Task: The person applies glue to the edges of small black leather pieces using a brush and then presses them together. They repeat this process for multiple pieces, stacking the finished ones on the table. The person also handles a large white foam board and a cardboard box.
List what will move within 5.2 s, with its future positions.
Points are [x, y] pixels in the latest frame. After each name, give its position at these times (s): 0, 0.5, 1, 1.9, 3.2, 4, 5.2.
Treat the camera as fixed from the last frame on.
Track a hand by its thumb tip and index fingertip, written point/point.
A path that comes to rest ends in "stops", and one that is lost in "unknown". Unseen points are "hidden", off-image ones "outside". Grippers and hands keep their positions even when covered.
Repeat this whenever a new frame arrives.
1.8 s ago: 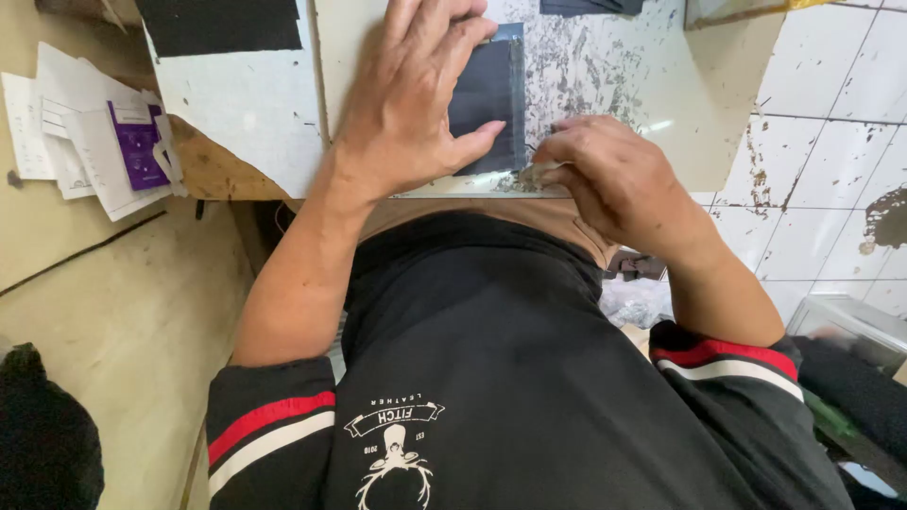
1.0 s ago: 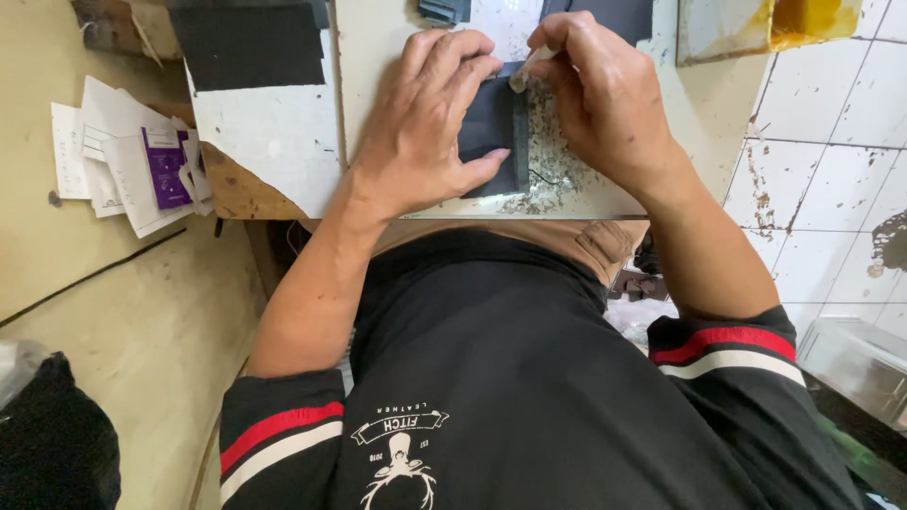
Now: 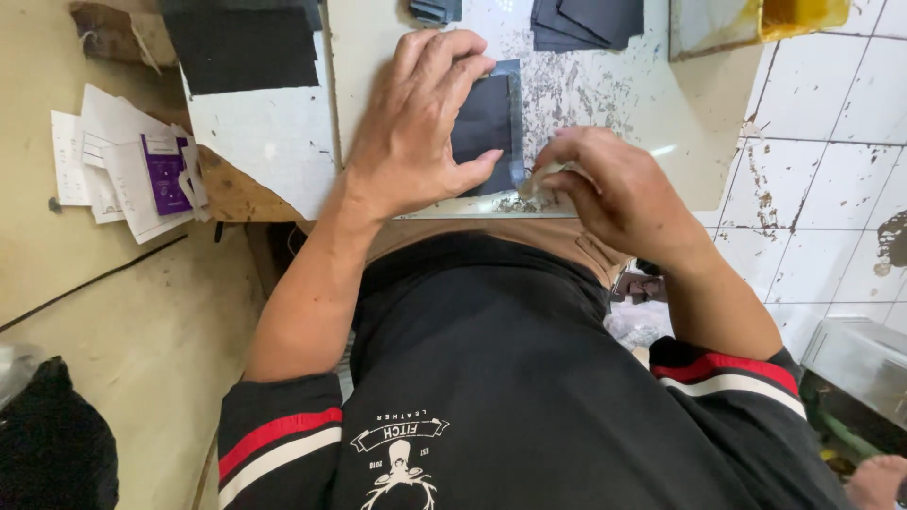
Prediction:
small white glue brush: [540, 180] [533, 54] [521, 114] [540, 168] [522, 205] [624, 90] [549, 41]
black rectangular piece with blue-grey edging: [488, 127] [488, 127] [488, 127] [488, 127] [488, 127] [515, 134] [395, 33]
left hand: [495, 149]/[489, 61] [489, 150]/[485, 59] [491, 150]/[484, 59] [492, 146]/[492, 50] [499, 148]/[501, 66] [507, 86]/[494, 76] [333, 2]/outside
right hand: [549, 178]/[542, 169] [548, 59]/[536, 39] [530, 110]/[521, 91] [541, 161]/[545, 151] [517, 196]/[517, 187] [645, 97]/[651, 88] [521, 109]/[549, 53]

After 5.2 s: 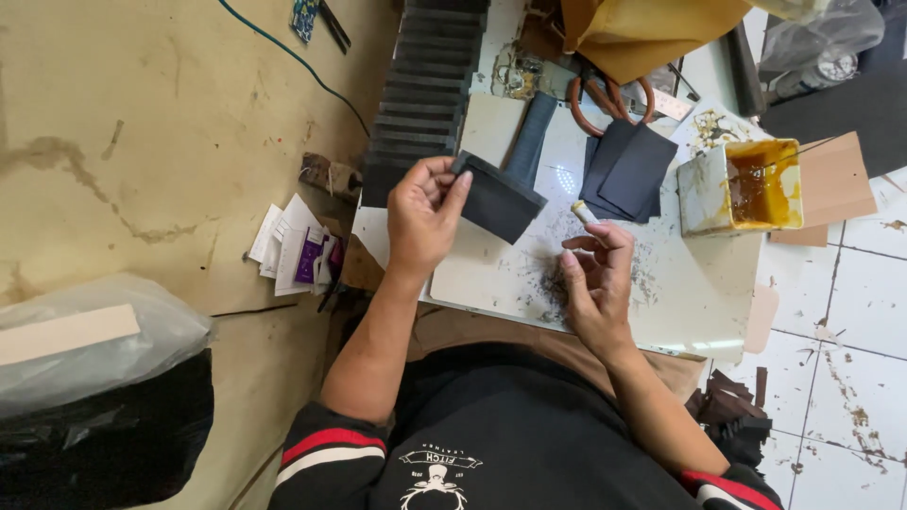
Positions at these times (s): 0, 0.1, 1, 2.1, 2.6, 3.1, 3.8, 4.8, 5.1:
small white glue brush: [588, 218] [573, 205] [551, 180] [554, 181] [554, 180] [554, 179] [618, 218] [624, 231] [619, 221]
black rectangular piece with blue-grey edging: [497, 198] [486, 171] [454, 3] [463, 9] [466, 8] [460, 2] hidden hidden hidden
left hand: [469, 179]/[464, 165] [454, 154]/[448, 142] outside outside outside outside [554, 275]/[546, 225] [573, 344]/[564, 281] [540, 254]/[523, 263]
right hand: [566, 253]/[588, 224] [552, 242]/[574, 212] [532, 221]/[550, 187] [534, 219]/[553, 185] [534, 219]/[553, 184] [536, 215]/[555, 183] [598, 252]/[616, 224] [606, 262]/[625, 236] [595, 256]/[619, 228]

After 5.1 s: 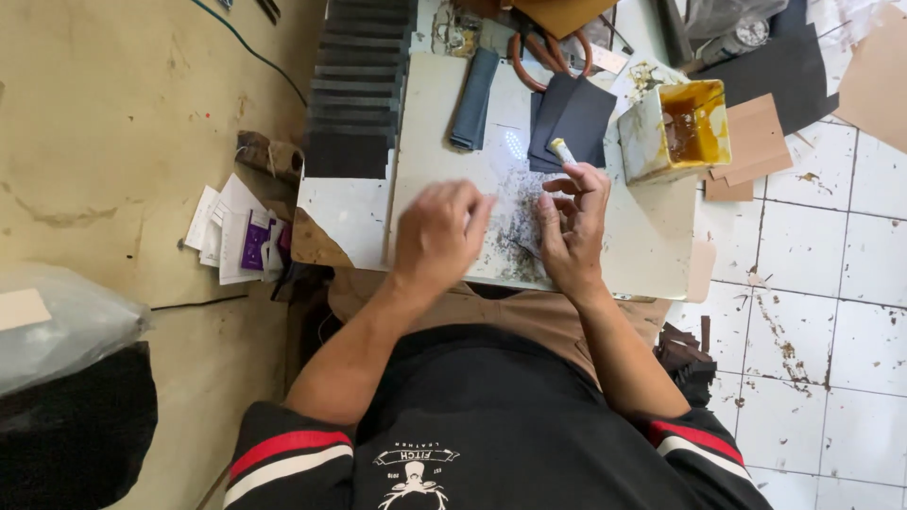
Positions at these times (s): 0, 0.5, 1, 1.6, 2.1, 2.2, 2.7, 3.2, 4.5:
small white glue brush: [564, 154] [557, 148] [593, 151] [569, 167] [555, 178] [576, 187] [725, 133] [698, 138] [701, 122]
narrow blue-grey leather strip: [472, 98] [472, 98] [502, 133] [510, 207] [508, 212] [506, 215] stops
left hand: [492, 202]/[476, 213] [469, 127]/[453, 130] [475, 152]/[474, 151] [507, 188]/[506, 179] [506, 180]/[505, 174] [508, 176]/[503, 176] [505, 185]/[518, 165] [497, 188]/[508, 158] [495, 229]/[495, 168]
right hand: [545, 194]/[566, 163] [537, 189]/[558, 157] [546, 192]/[597, 159] [528, 222]/[571, 178] [528, 225]/[559, 185] [568, 214]/[585, 189] [730, 133]/[734, 121] [708, 132]/[702, 123] [715, 118]/[713, 107]

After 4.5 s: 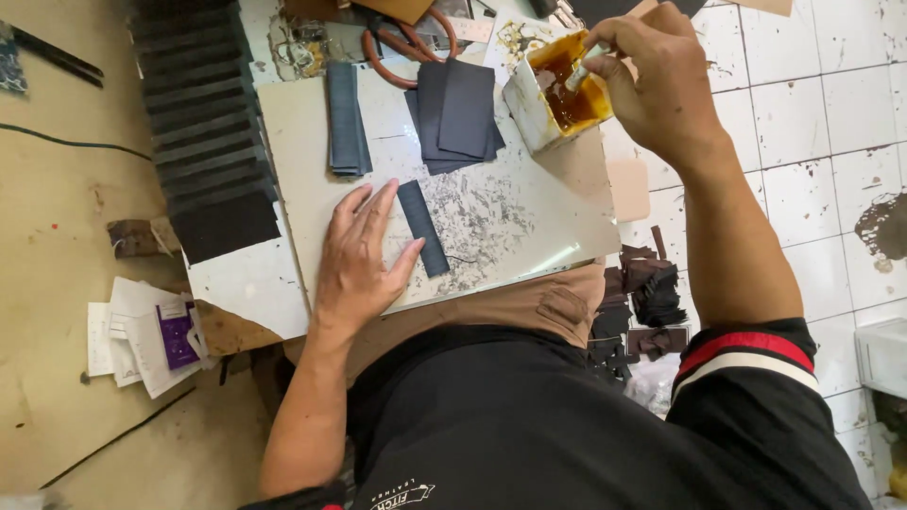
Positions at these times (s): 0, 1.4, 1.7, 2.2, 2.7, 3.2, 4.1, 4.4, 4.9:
small white glue brush: [585, 67] [477, 175] [425, 169] [424, 171] [441, 222] [447, 210] [424, 210] [440, 250] [436, 182]
right hand: [598, 59]/[592, 49] [491, 157]/[490, 141] [434, 157]/[428, 151] [431, 160]/[426, 156] [450, 212]/[440, 208] [458, 198]/[451, 190] [438, 202]/[424, 196] [450, 244]/[442, 239] [452, 172]/[440, 168]

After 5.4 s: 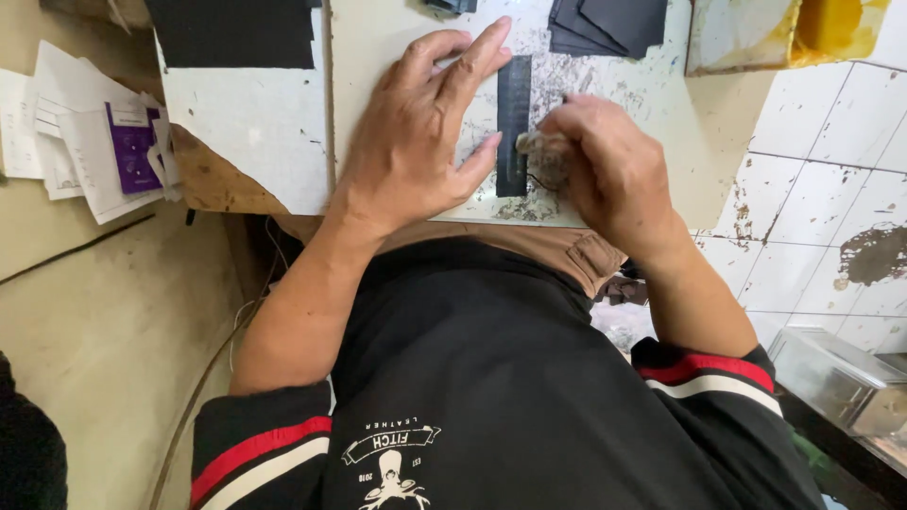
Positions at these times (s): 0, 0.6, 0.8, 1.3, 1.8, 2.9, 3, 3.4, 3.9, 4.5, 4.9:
small white glue brush: [539, 143] [527, 184] [556, 181] [573, 63] [575, 76] [711, 77] [720, 72] [725, 71] [723, 64] [778, 92] [658, 160]
narrow blue-grey leather strip: [513, 126] [513, 126] [514, 125] [522, 99] [514, 128] [570, 150] [571, 144] [508, 198] stops
black rectangular leather piece: outside outside outside outside outside outside outside outside outside [665, 41] [559, 235]
left hand: [488, 130]/[500, 24] [498, 79]/[499, 55] [499, 83]/[500, 60] [493, 82]/[497, 61] [494, 81]/[494, 63] [599, 148]/[614, 143] [598, 141]/[610, 140] [633, 38]/[680, 20] outside [647, 39]/[662, 31] [509, 230]/[526, 213]
right hand: [563, 137]/[552, 123] [538, 182]/[528, 171] [568, 175]/[562, 167] [606, 58]/[611, 38] [594, 67]/[594, 50] [740, 98]/[752, 79] [739, 97]/[747, 82] [712, 117]/[721, 85] [666, 121]/[714, 71] [659, 137]/[772, 104] [582, 229]/[674, 182]

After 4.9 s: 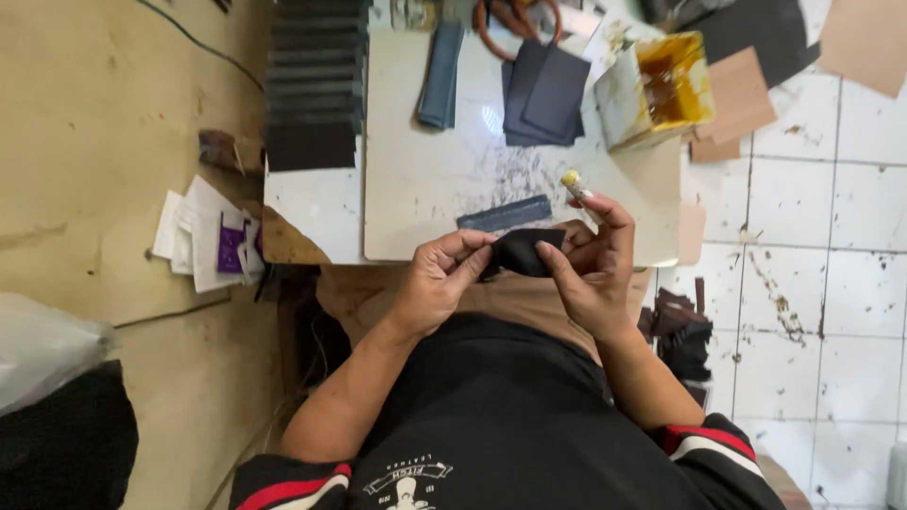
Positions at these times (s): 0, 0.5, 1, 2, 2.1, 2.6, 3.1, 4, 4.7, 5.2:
small white glue brush: [580, 190] [570, 210] [564, 204] [561, 193] [560, 193] [566, 186] [568, 184] [570, 182] [561, 180] [578, 182]
black rectangular leather piece: [524, 252] [505, 271] [500, 262] stops
left hand: [489, 252]/[500, 241] [473, 279]/[463, 294] [472, 272]/[461, 292] [480, 268]/[468, 291] [482, 268]/[468, 290] [474, 267]/[460, 287] [477, 272]/[462, 291] [477, 297]/[463, 258] [481, 301]/[466, 255] [513, 282]/[506, 245]
right hand: [540, 246]/[592, 202] [536, 259]/[578, 219] [535, 246]/[571, 209] [535, 238]/[567, 197] [534, 237]/[566, 197] [531, 232]/[570, 189] [522, 233]/[568, 188] [530, 237]/[566, 189] [507, 236]/[556, 185] [522, 232]/[572, 185]

